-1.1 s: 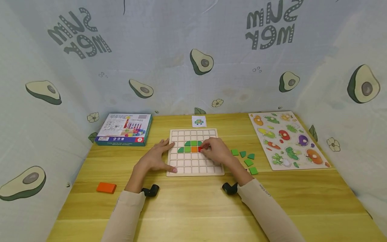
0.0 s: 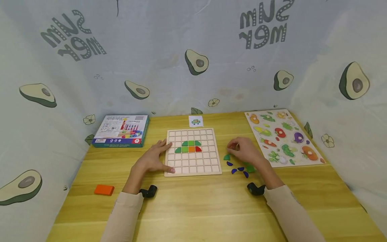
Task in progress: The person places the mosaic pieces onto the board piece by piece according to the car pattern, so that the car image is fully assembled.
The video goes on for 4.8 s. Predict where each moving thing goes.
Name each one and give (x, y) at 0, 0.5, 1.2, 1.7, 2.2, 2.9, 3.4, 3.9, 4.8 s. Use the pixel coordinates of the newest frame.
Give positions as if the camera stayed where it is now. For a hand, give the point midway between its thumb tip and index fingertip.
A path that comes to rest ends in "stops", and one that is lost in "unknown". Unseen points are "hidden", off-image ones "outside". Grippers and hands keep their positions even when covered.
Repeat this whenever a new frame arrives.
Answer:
dark green quarter-circle piece: (227, 157) (225, 157) (225, 156) (223, 151) (212, 147) (204, 148) stops
right hand: (234, 151) (234, 156) (232, 157) (229, 153) (219, 149) (211, 149) (211, 148) (223, 146) (249, 152)

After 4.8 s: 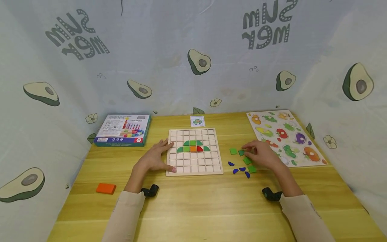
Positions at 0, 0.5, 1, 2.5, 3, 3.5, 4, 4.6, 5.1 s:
dark green quarter-circle piece: (241, 153) (239, 152) (236, 148) (184, 154) (180, 154) stops
right hand: (251, 153) (247, 152) (243, 150) (191, 156) (186, 157) (187, 156) (201, 151) (228, 148) (238, 151)

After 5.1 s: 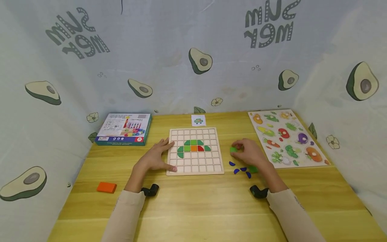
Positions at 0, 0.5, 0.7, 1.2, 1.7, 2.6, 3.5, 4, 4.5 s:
light green square piece: (233, 150) (234, 150) (231, 148) (217, 146) (203, 149) (187, 154) stops
right hand: (239, 151) (240, 151) (238, 150) (224, 148) (208, 151) (192, 156) (210, 152) (237, 153) (253, 160)

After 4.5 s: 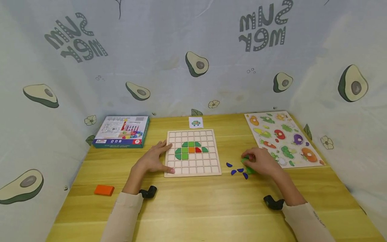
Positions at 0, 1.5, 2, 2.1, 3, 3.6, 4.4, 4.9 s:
light green square piece: (244, 160) (222, 150) (204, 151) (201, 152) (191, 156) stops
right hand: (250, 161) (231, 152) (213, 153) (210, 154) (201, 157) (209, 154) (249, 158) (258, 170)

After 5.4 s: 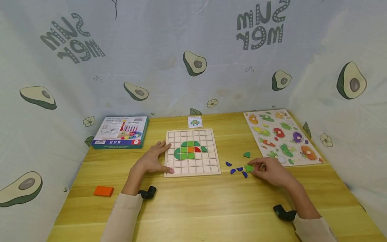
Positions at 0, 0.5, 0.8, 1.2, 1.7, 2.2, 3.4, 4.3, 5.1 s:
light green square piece: (249, 167) (242, 159) (229, 150) (218, 149) (204, 154) (199, 156) stops
right hand: (258, 170) (250, 161) (238, 153) (227, 152) (213, 156) (207, 157) (213, 153) (248, 153) (250, 157)

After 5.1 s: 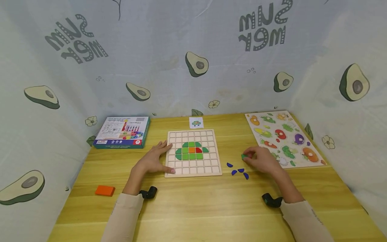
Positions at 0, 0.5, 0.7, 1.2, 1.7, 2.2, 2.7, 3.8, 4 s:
dark green quarter-circle piece: (244, 157) (242, 159) (241, 158) (239, 158) (230, 153) (215, 153) (207, 155) stops
right hand: (251, 158) (250, 159) (249, 160) (247, 159) (238, 155) (222, 155) (215, 156) (223, 155) (231, 156)

